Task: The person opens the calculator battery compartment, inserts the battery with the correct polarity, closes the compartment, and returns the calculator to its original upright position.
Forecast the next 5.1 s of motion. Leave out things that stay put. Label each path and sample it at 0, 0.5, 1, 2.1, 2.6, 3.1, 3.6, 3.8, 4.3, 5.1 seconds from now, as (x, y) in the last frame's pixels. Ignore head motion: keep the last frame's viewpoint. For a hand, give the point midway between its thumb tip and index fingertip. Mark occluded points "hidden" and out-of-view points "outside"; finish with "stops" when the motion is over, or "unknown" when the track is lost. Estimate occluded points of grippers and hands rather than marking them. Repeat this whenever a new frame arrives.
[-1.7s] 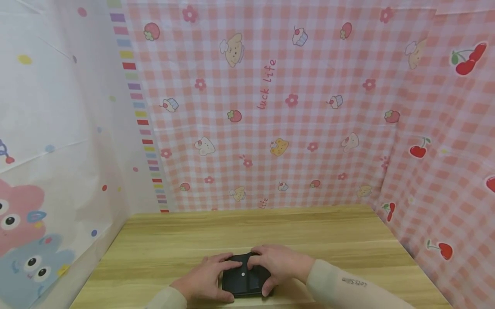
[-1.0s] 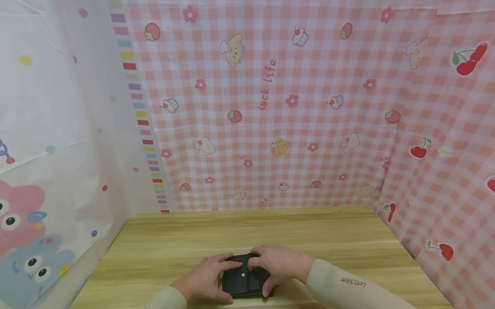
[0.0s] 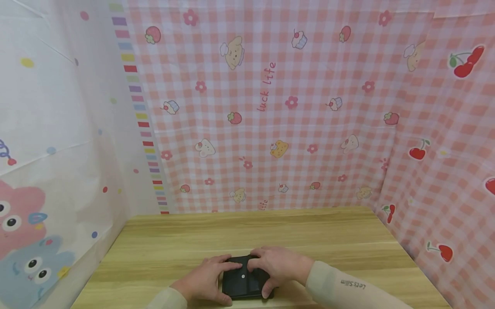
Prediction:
right hand: (254, 278) (254, 278) (254, 278) (255, 276) (255, 275) (256, 275) (255, 275) (253, 272) (253, 267) (254, 267)

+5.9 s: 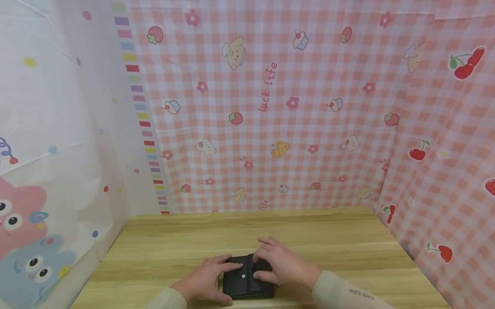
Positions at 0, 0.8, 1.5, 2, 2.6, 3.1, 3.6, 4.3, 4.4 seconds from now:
small black battery cover: (256, 268) (278, 240) (333, 211) (343, 218) (344, 224) hidden hidden hidden hidden
right hand: (253, 263) (274, 238) (322, 211) (332, 216) (335, 227) (337, 234) stops

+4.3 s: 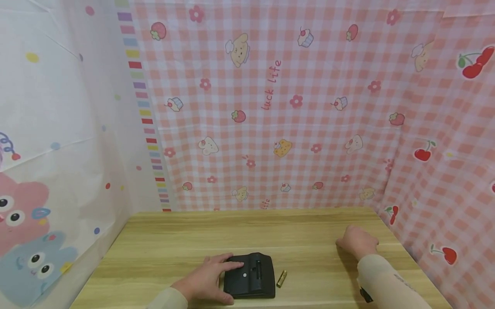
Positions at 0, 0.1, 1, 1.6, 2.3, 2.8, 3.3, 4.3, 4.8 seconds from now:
right hand: (337, 237) (337, 237) (336, 238) (315, 239) (304, 255) (299, 263) (289, 269) (279, 280) (280, 272)

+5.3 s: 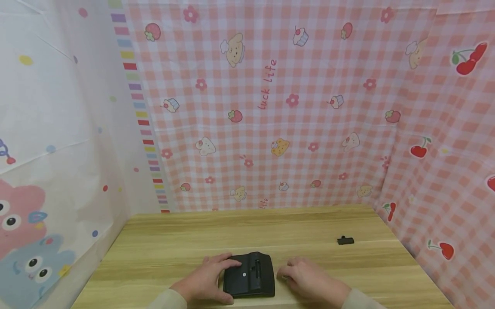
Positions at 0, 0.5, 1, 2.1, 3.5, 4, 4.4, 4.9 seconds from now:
gold cylindrical battery: (284, 273) (285, 271) (288, 255) (273, 222) (256, 252) (257, 256) (257, 262) (258, 262)
right hand: (279, 273) (280, 269) (285, 246) (271, 215) (255, 242) (254, 246) (254, 252) (254, 253)

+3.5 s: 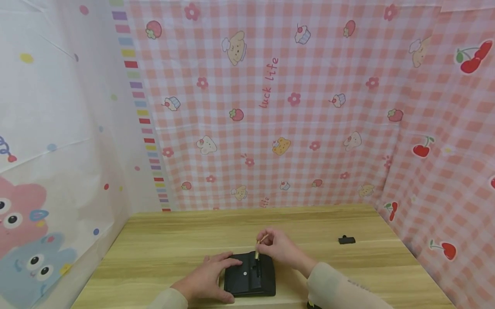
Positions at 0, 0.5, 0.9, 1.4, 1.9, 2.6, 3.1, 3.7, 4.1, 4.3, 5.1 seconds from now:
gold cylindrical battery: (257, 251) (257, 255) (258, 261) (258, 261) (258, 266) stops
right hand: (256, 241) (255, 245) (255, 251) (255, 252) (254, 255) (253, 257) (253, 257) (253, 260) (253, 269) stops

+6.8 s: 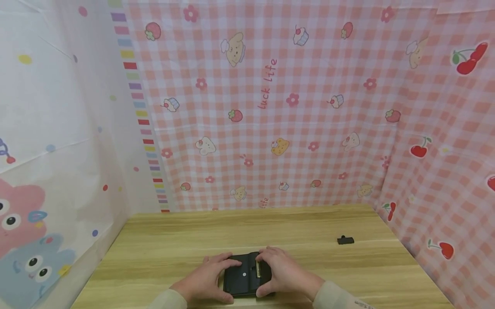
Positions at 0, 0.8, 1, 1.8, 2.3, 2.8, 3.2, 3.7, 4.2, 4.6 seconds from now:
right hand: (254, 271) (254, 271) (254, 271) (253, 275) (253, 275) (254, 274) (254, 270) (254, 268) (267, 254) (285, 247)

